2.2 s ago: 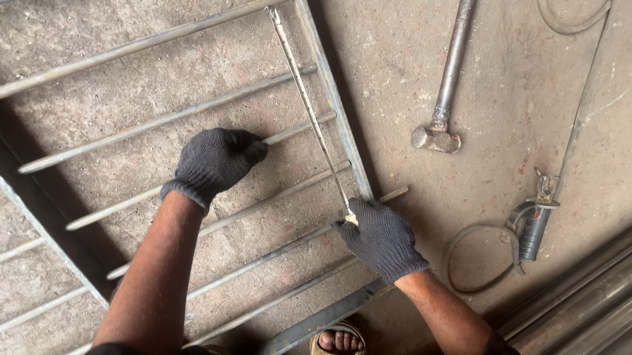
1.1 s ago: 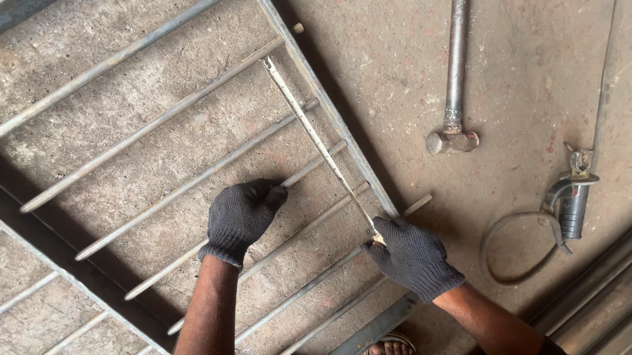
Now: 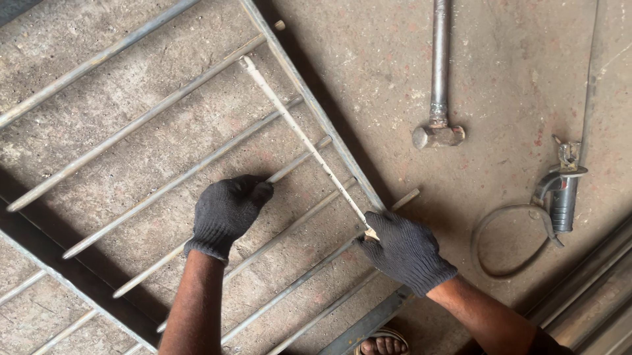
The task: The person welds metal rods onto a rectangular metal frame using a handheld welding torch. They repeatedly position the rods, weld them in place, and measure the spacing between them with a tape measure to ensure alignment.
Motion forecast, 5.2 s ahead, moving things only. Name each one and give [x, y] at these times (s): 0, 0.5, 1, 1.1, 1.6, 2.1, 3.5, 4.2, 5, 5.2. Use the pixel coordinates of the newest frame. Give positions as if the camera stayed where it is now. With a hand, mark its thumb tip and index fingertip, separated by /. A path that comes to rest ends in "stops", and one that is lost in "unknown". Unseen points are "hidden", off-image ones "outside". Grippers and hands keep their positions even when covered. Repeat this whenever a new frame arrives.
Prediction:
small tape measure: [372, 234] [419, 298] [420, 300] [420, 299] [419, 298] [419, 297] [421, 297] [427, 294] stops
right hand: [363, 244]/[367, 222] [406, 306]/[408, 274] [408, 307]/[410, 282] [407, 305]/[410, 281] [406, 304]/[409, 285] [406, 304]/[408, 286] [409, 304]/[411, 279] [414, 300]/[418, 278] stops

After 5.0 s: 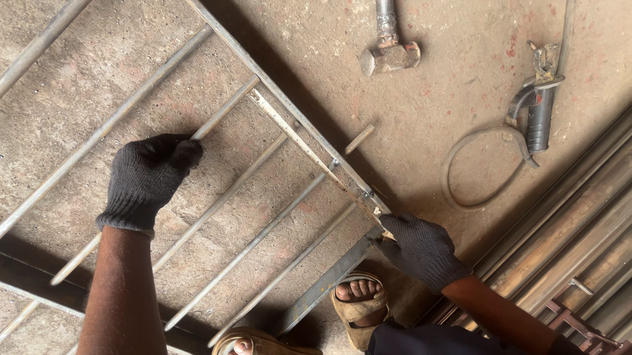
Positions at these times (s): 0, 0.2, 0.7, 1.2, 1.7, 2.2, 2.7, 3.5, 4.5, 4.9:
small tape measure: [389, 234] [390, 234] [390, 233] [390, 233] [393, 240] [341, 214] [304, 183] [300, 183] [295, 180] [297, 180]
right hand: [378, 244]/[379, 220] [377, 243]/[379, 218] [378, 243]/[380, 219] [376, 242]/[380, 220] [381, 247]/[381, 222] [342, 211]/[348, 192] [311, 184]/[325, 176] stops

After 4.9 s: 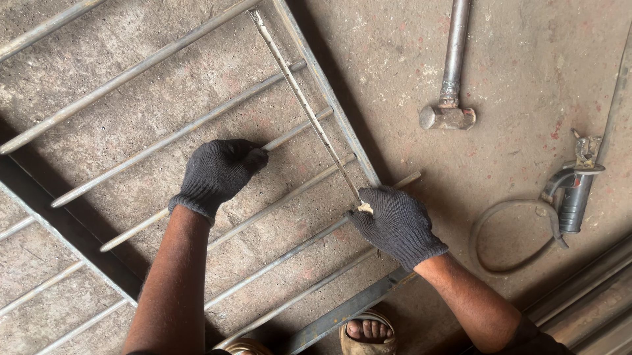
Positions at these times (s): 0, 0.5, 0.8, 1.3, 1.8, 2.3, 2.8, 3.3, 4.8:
small tape measure: [366, 208] [366, 211] [405, 235] [388, 249] stops
welding electrode holder: [579, 187] [579, 187] [579, 187] [588, 175] [589, 184] [475, 144] [373, 152] [378, 151] [388, 142]
round steel rod: [216, 179] [214, 181] [206, 183] [197, 190] [188, 195] [193, 193] stops
left hand: [266, 156]/[261, 154] [268, 156]/[263, 153] [276, 149]/[269, 146] [278, 146]/[273, 144] [281, 144]/[275, 139] stops
right hand: [350, 214]/[363, 208] [352, 212]/[365, 200] [412, 225]/[421, 211] [557, 182]/[621, 174] [567, 176]/[579, 188] [495, 171]/[521, 129] [410, 175]/[417, 133] [411, 171]/[417, 133] [415, 169]/[423, 127]

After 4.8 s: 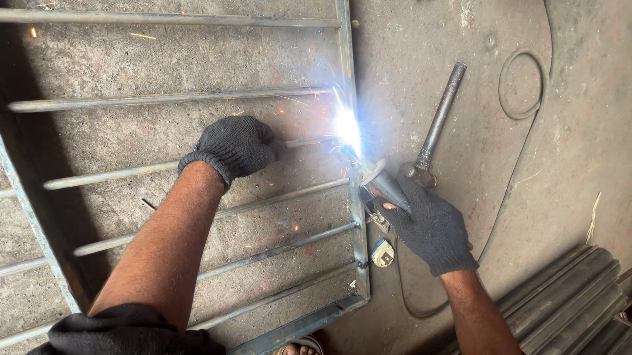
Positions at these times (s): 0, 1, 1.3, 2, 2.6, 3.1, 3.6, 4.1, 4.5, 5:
small tape measure: [382, 253] [382, 253] [382, 253] [393, 259] [410, 276] [398, 313] [405, 314] [366, 299] [355, 291] [352, 290]
welding electrode holder: [379, 180] [424, 175] [462, 184] [457, 204] stops
round steel rod: [196, 162] [193, 164] [195, 163] [213, 162] stops
left hand: [282, 152]/[271, 147] [280, 154]/[268, 152] [281, 155]/[264, 153] [286, 159]/[270, 140] [382, 244]/[368, 240] [359, 223]/[339, 233] [367, 218]/[366, 224] [286, 199]/[270, 191] [290, 198]/[278, 194] [292, 198]/[278, 196]
right hand: [386, 210]/[399, 179] [419, 203]/[433, 178] [455, 205]/[466, 198] [370, 262]/[383, 245] [371, 258]/[390, 222] [360, 294]/[380, 256] [358, 294]/[375, 253] [336, 291]/[342, 278] [327, 283]/[332, 273] [326, 286]/[331, 281]

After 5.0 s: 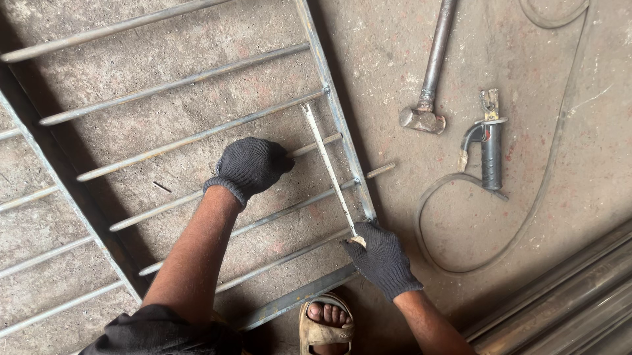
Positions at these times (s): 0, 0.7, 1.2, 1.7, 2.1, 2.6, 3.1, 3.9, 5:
small tape measure: [358, 241] [356, 241] [355, 242] [354, 241] [354, 241] [355, 241] [359, 241] [378, 275] [377, 272]
right hand: [345, 244]/[350, 239] [343, 244]/[350, 237] [342, 245]/[349, 240] [341, 244]/[346, 235] [341, 245]/[345, 238] [341, 245]/[345, 236] [343, 243]/[351, 236] [366, 275]/[371, 261] [369, 279]/[372, 267]

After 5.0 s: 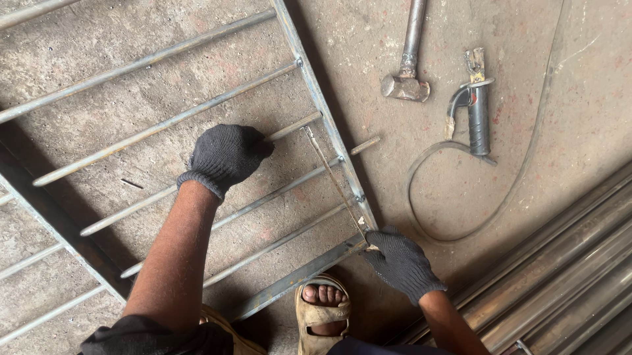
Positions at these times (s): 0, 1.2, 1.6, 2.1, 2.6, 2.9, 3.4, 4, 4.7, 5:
small tape measure: [372, 248] [370, 247] [371, 248] [371, 248] [371, 249] [365, 239] [352, 213] stops
right hand: [365, 256]/[367, 243] [363, 254]/[365, 242] [363, 254]/[366, 247] [362, 253]/[364, 243] [364, 255]/[366, 247] [355, 246]/[363, 243] [342, 219]/[348, 212] stops

